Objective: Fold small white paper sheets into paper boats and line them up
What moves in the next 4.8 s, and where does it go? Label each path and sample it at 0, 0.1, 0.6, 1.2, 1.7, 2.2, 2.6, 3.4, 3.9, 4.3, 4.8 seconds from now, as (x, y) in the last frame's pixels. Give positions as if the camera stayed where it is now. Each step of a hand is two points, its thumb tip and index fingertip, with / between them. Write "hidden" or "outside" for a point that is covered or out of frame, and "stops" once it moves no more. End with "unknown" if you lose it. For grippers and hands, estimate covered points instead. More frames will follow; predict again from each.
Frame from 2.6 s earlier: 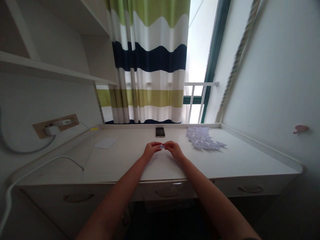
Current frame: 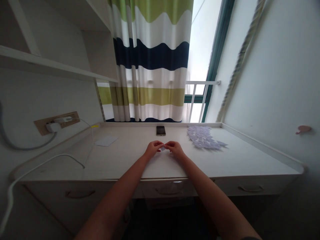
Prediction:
folded white paper boat: (163, 148) (164, 147) (164, 142) (165, 143) (166, 143) (165, 142) (164, 141) (163, 143) stops
right hand: (164, 146)/(165, 147) (165, 145)/(165, 146) (169, 141)/(170, 142) (168, 141)/(170, 142) (168, 141)/(169, 142) (168, 141)/(170, 142) (169, 141)/(170, 141) (165, 145)/(166, 144) stops

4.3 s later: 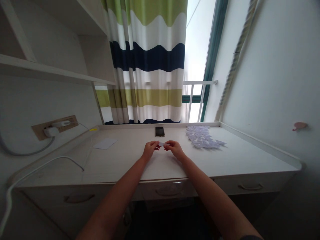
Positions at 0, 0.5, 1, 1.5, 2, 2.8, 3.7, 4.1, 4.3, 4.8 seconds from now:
left hand: (160, 142)/(161, 145) (162, 145)/(162, 145) (161, 144)/(160, 143) (162, 145)/(163, 142) stops

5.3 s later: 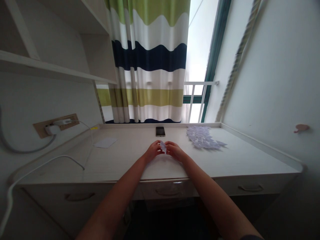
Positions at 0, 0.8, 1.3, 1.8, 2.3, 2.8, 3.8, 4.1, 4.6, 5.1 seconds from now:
folded white paper boat: (163, 147) (164, 147) (163, 145) (169, 143) (198, 135) (221, 131) (218, 139) (217, 139) (217, 139) hidden
left hand: (162, 147)/(163, 144) (162, 146)/(163, 145) (161, 142)/(160, 143) (168, 141)/(166, 142) (196, 132)/(194, 133) (219, 129)/(217, 130) (213, 134)/(213, 135) (211, 132)/(210, 134) (201, 129)/(200, 131) (189, 126)/(188, 128)
right hand: (165, 147)/(165, 145) (166, 147)/(166, 146) (167, 145)/(167, 145) (173, 143)/(174, 143) (203, 133)/(204, 134) (226, 132)/(226, 133) (223, 139)/(222, 140) (222, 138)/(221, 139) (222, 138)/(222, 140) (206, 129)/(205, 130)

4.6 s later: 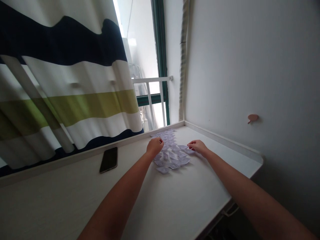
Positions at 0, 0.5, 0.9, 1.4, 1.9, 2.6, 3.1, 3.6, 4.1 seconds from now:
left hand: (162, 142)/(163, 143) (144, 146)/(145, 148) (31, 194)/(38, 194) outside outside outside outside unknown
right hand: (188, 146)/(188, 147) (168, 142)/(167, 142) (61, 186)/(55, 189) outside outside outside outside outside (9, 205)/(9, 208)

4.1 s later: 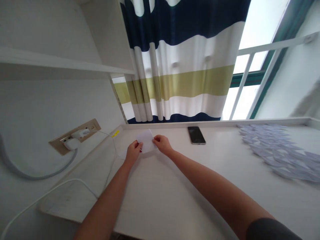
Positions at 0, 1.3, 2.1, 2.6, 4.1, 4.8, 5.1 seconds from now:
small white paper sheet: (146, 141) (215, 172) (220, 180) (221, 178) (221, 180) (216, 175) (215, 173)
left hand: (143, 143)/(143, 145) (203, 164)/(201, 166) (207, 169)/(207, 163) (211, 172)/(208, 163) (216, 173)/(211, 170) (213, 170)/(208, 168) (211, 167)/(207, 167)
right hand: (153, 141)/(152, 142) (221, 171)/(224, 169) (228, 174)/(220, 166) (224, 174)/(220, 167) (224, 176)/(222, 172) (220, 175)/(221, 172) (219, 178)/(220, 174)

